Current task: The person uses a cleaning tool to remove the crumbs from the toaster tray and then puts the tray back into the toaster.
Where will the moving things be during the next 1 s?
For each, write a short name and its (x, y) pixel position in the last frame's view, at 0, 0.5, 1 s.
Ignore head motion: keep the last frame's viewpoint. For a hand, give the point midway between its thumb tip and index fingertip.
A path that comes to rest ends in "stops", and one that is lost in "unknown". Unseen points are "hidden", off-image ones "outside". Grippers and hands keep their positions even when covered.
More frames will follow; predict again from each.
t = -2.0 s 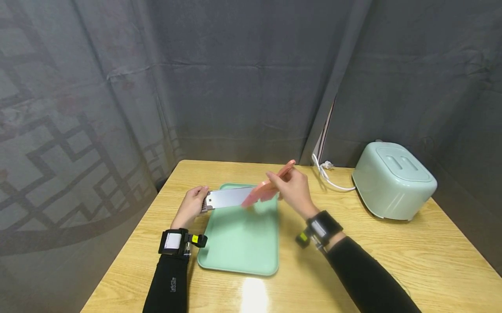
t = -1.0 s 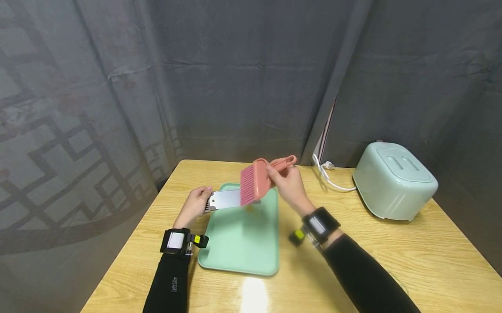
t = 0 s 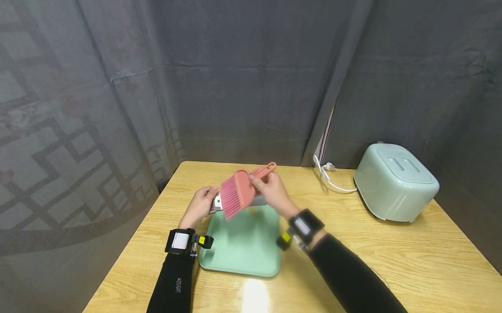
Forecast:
pink hand brush: (242, 188) (258, 188) (270, 186)
silver toaster crumb tray: (217, 203) (228, 201) (230, 200)
right hand: (252, 177) (268, 177) (279, 175)

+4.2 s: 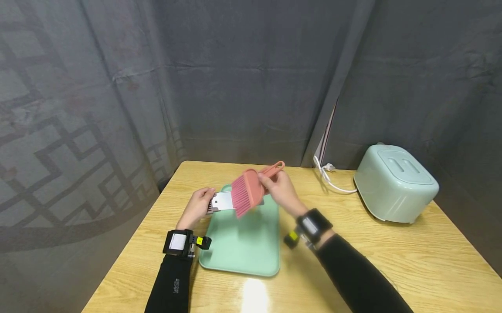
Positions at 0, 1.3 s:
pink hand brush: (252, 189) (266, 189)
right hand: (261, 175) (277, 175)

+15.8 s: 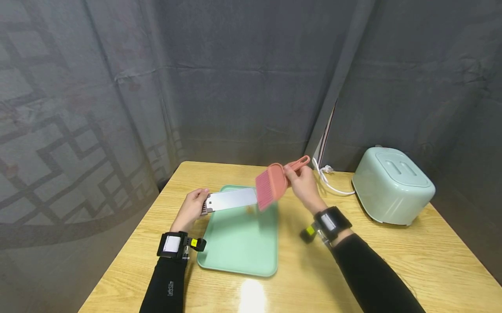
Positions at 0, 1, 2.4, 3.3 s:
pink hand brush: (275, 182) (238, 188) (250, 189) (269, 186)
silver toaster crumb tray: (231, 200) (214, 204) (223, 203) (231, 201)
right hand: (288, 168) (248, 174) (259, 174) (281, 169)

